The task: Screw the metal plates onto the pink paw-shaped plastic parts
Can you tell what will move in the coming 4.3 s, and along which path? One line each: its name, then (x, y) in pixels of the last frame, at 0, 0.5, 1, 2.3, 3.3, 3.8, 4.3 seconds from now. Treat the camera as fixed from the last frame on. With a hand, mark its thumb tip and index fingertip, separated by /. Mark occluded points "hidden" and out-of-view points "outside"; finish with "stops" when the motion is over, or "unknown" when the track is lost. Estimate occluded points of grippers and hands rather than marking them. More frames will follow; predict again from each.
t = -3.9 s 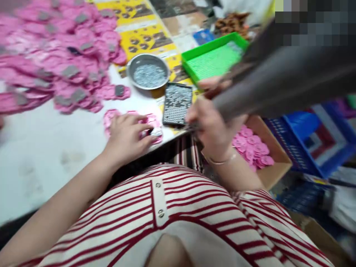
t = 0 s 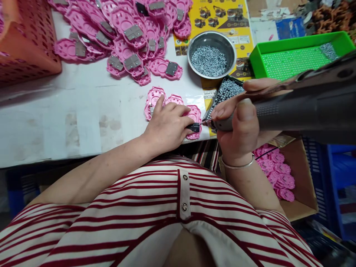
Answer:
grey electric screwdriver: hidden hidden (293, 112) (310, 129) (290, 111) (291, 103) (291, 96)
left hand: (190, 128)/(192, 124) (189, 127)/(193, 123) (190, 128)/(194, 121) (197, 135)/(197, 118) (194, 129)/(198, 124) stops

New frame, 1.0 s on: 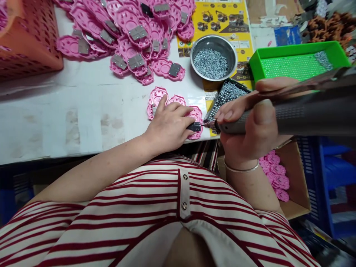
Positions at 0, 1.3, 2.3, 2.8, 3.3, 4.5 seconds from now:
grey electric screwdriver: (292, 115) (308, 131) (289, 114) (290, 107) (291, 100) (333, 123)
left hand: (191, 128)/(195, 122) (198, 135)/(198, 119) (195, 130)/(198, 124) stops
right hand: (253, 105)/(249, 80) (280, 99)/(275, 68) (249, 102)/(253, 84) unknown

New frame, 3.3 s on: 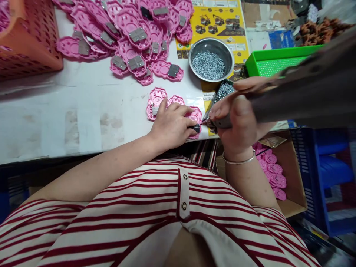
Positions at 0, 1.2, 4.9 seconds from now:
grey electric screwdriver: (284, 99) (322, 120) (278, 99)
right hand: (232, 98)/(228, 82) (292, 105)/(292, 91) (216, 107)/(214, 96)

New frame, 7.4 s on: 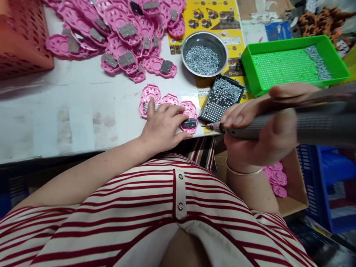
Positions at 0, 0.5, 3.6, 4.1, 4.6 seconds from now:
grey electric screwdriver: (300, 124) (261, 111) hidden hidden (294, 124)
left hand: (190, 131)/(188, 119) (190, 129)/(189, 119) (184, 136)/(178, 141) unknown
right hand: (276, 122)/(277, 90) (215, 116)/(217, 85) unknown

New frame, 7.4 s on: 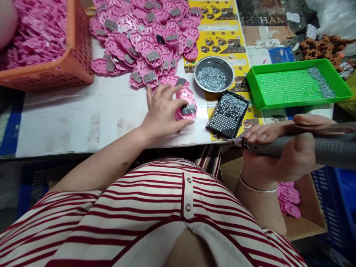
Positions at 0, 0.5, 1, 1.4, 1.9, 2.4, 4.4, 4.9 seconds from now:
grey electric screwdriver: (309, 148) (297, 142) (302, 148) (299, 148) (301, 146) (303, 142) (272, 118) hidden
pink paw-shaped part with dark metal plate: (186, 105) (141, 64) stops
pink paw-shaped part with dark metal plate: (179, 117) (178, 118) (193, 125) stops
left hand: (193, 118)/(186, 104) (177, 130)/(179, 112) (192, 138)/(194, 126) (190, 132)/(192, 126) (192, 131)/(194, 126) (191, 132)/(195, 126) (194, 133)/(195, 128) (193, 132)/(196, 129)
right hand: (298, 135)/(298, 119) (294, 130)/(292, 118) (296, 135)/(293, 124) (291, 135)/(293, 123) (289, 133)/(293, 120) (292, 126)/(296, 114) (238, 117)/(242, 95) unknown

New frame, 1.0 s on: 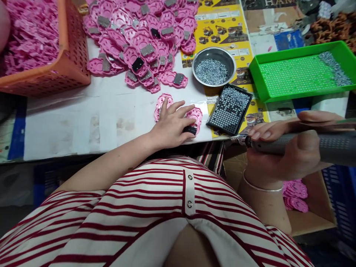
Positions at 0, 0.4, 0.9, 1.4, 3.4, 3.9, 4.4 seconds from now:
grey electric screwdriver: (311, 146) (309, 146) (311, 143) (313, 139) (276, 114) hidden hidden
left hand: (193, 135)/(195, 124) (191, 130)/(193, 123) (193, 128)/(195, 123) (192, 130)/(196, 124) (195, 130)/(196, 126) stops
right hand: (305, 131)/(302, 119) (299, 131)/(301, 117) (297, 129)/(301, 115) (301, 122)/(305, 107) (238, 114)/(243, 89) unknown

